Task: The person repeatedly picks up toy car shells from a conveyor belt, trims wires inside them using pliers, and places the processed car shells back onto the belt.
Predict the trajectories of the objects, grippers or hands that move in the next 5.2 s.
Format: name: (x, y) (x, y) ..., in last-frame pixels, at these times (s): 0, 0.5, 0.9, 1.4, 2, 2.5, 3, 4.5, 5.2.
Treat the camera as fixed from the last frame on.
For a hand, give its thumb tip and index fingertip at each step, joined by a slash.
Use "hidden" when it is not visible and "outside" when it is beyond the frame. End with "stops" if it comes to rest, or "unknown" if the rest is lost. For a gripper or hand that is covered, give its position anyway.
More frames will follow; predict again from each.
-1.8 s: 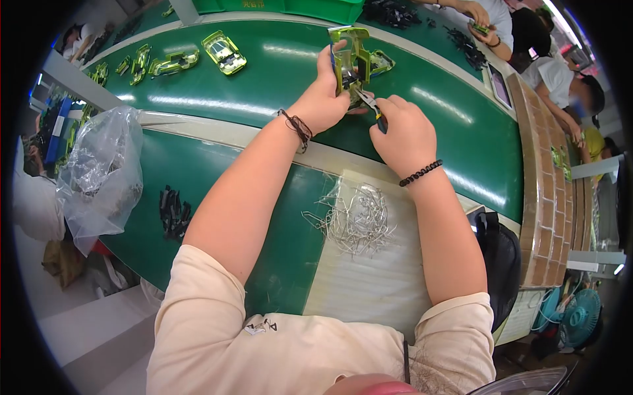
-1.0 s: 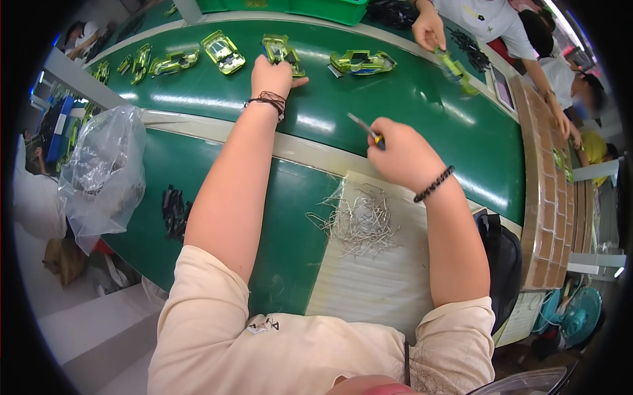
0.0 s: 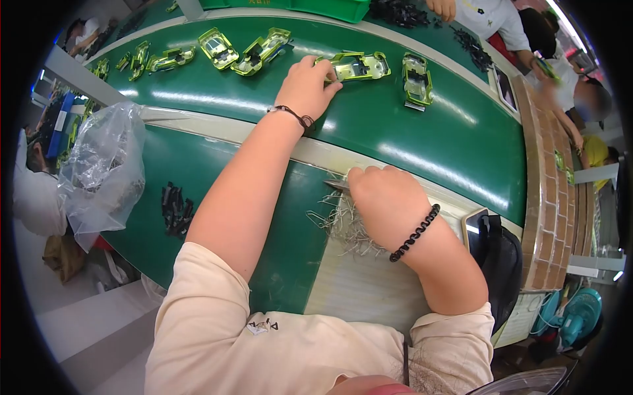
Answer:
black and yellow pliers: (340, 185) (337, 186) (337, 190) (368, 137) (416, 102) (408, 107) (406, 109) (400, 115) (382, 105)
green toy car shell: (358, 66) (311, 55) (328, 72) (345, 61) (364, 60) (368, 64) (367, 65) (368, 66) (348, 58)
left hand: (336, 88)/(331, 75) (289, 30)/(278, 31) (305, 47)/(335, 57) (339, 57)/(343, 49) (355, 99)/(377, 57) (351, 107)/(372, 51) (364, 97)/(372, 55) (375, 99)/(371, 59) (355, 87)/(340, 40)
right hand: (371, 200)/(369, 191) (369, 203)/(366, 189) (371, 206)/(367, 192) (368, 163)/(364, 150) (387, 104)/(402, 101) (381, 107)/(395, 105) (382, 108)/(392, 107) (380, 113)/(390, 111) (376, 119)/(386, 110)

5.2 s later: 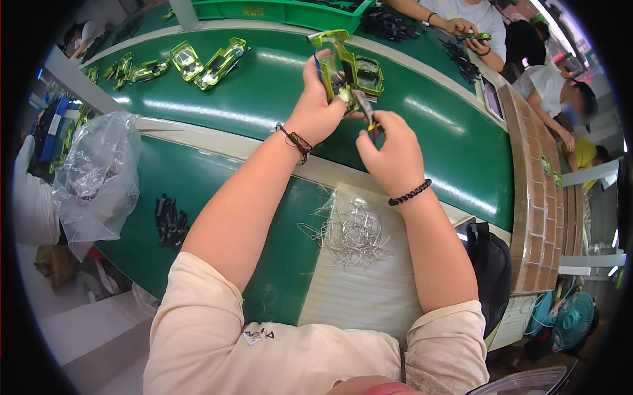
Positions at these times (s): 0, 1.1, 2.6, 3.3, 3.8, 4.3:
black and yellow pliers: (370, 118) (374, 119) (373, 147) (416, 109) (391, 122) (388, 123)
green toy car shell: (336, 71) (319, 62) (235, 72) stops
green toy car shell: (367, 76) (367, 76) (324, 69) (354, 103) (355, 92) (355, 93)
thin bent metal wire: hidden hidden (358, 191) (375, 115) (359, 125) (358, 128)
left hand: (343, 100)/(329, 52) (329, 88)/(309, 51) (295, 51)/(293, 41) (343, 75)/(364, 91) (330, 105)/(358, 70) (332, 110)/(359, 72)
right hand: (363, 132)/(373, 123) (379, 134)/(379, 122) (359, 183)/(364, 171) (382, 111)/(399, 111) (362, 123)/(375, 123) (361, 126)/(372, 120)

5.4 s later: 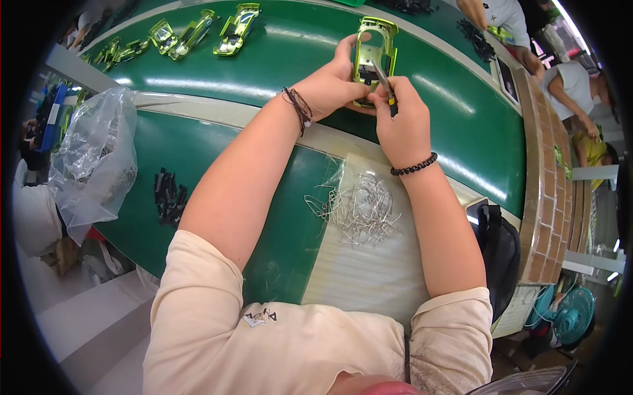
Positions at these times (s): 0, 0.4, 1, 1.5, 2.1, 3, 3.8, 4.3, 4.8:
black and yellow pliers: (388, 91) (422, 82) (379, 104) (378, 102) (443, 80) (342, 162) (352, 164) (418, 89) (417, 91)
green toy car shell: (374, 59) (366, 54) (358, 54) (362, 55) (302, 27) (259, 38) stops
green toy car shell: hidden (440, 79) (440, 79) (440, 79) (423, 69) (345, 57) (346, 52) (377, 57) (370, 52)
left hand: (372, 90)/(368, 41) (366, 81)/(354, 31) (347, 80)/(345, 33) (351, 82)/(349, 35) (294, 34)/(276, 13) (333, 48)/(353, 50) (340, 54)/(357, 46) (357, 90)/(372, 40) (355, 91)/(376, 34)
right hand: (375, 99)/(383, 88) (392, 87)/(417, 80) (382, 117)/(385, 107) (387, 115)/(388, 105) (429, 87)/(438, 78) (369, 172)/(361, 165) (376, 179)/(358, 169) (380, 89)/(400, 82) (380, 89)/(401, 85)

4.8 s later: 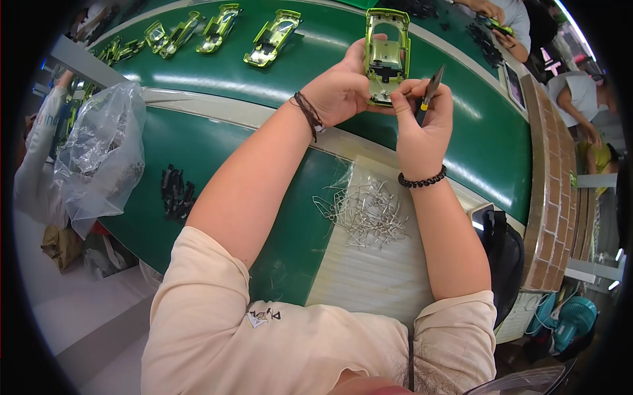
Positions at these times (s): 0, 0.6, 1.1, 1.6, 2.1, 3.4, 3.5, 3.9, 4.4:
black and yellow pliers: (428, 97) (425, 99) (428, 98) (427, 98) (430, 97) (391, 95) (390, 96) stops
green toy car shell: (387, 57) (387, 58) (387, 57) (385, 57) (385, 57) (359, 38) (359, 37) (364, 35) (367, 37)
left hand: (369, 95)/(389, 39) (379, 87)/(391, 42) (386, 86)/(391, 39) (387, 82)/(390, 39) (388, 83)/(391, 39) (362, 67)/(351, 20) (362, 68)/(351, 20) (361, 67)/(354, 21) (362, 74)/(355, 23)
right hand: (393, 93)/(413, 90) (390, 96)/(408, 89) (397, 94)/(414, 91) (393, 95)/(411, 91) (394, 95)/(414, 92) (381, 111)/(394, 98) (380, 111)/(391, 99) stops

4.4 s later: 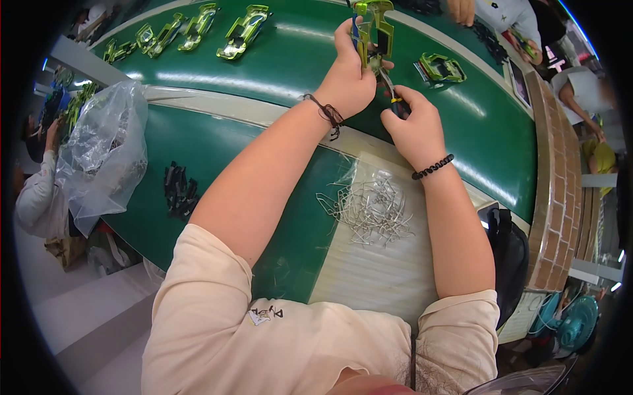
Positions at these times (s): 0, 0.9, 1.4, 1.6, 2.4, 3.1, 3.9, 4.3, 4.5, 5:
black and yellow pliers: (393, 94) (402, 85) (391, 97) (391, 98) (391, 100) (414, 90) (452, 92) (382, 120) (361, 166) (336, 184)
green toy car shell: (373, 35) (359, 32) (381, 38) (381, 38) (383, 43) (282, 28) (244, 34) stops
green toy car shell: (440, 69) (440, 69) (440, 69) (440, 69) (440, 69) (415, 59) (378, 74) (343, 47) (346, 52) (339, 41)
left hand: (369, 71)/(361, 21) (356, 68)/(346, 25) (366, 78)/(365, 31) (368, 78)/(365, 31) (364, 82)/(369, 38) (277, 38)/(260, 30) (354, 36)/(395, 60) (342, 37)/(362, 37) (348, 44)/(358, 42) (344, 35)/(351, 25)
right hand: (388, 111)/(394, 93) (400, 99)/(403, 83) (395, 110)/(396, 92) (394, 111)/(395, 94) (393, 113)/(394, 98) (409, 90)/(413, 84) (444, 75)/(450, 80) (383, 149)/(378, 142) (378, 183)/(379, 176) (374, 193)/(368, 186)

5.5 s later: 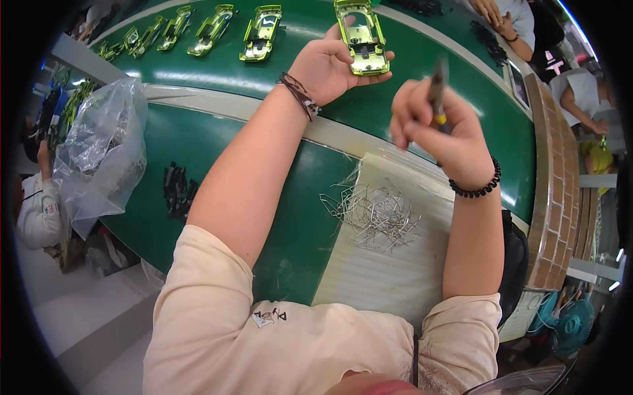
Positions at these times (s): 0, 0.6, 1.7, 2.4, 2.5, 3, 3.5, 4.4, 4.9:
black and yellow pliers: (438, 104) (433, 89) (425, 96) (420, 99) (421, 98) (438, 94) (426, 92) (408, 98) (403, 103)
green toy car shell: (362, 37) (387, 51) (390, 54) (387, 53) (389, 54) (399, 66) (397, 65) (373, 44) (387, 53)
left hand: (352, 54)/(364, 20) (374, 85)/(390, 32) (386, 83)/(392, 32) (387, 84)/(393, 32) (388, 85)/(394, 33) (395, 97)/(401, 42) (393, 94)/(397, 38) (374, 72)/(362, 21) (378, 81)/(382, 29)
right hand: (411, 130)/(425, 123) (404, 91)/(415, 93) (401, 97)/(412, 98) (401, 100)/(410, 102) (402, 100)/(411, 101) (410, 99)/(425, 96) (399, 99)/(418, 96) (396, 111)/(405, 99) (406, 119)/(408, 101)

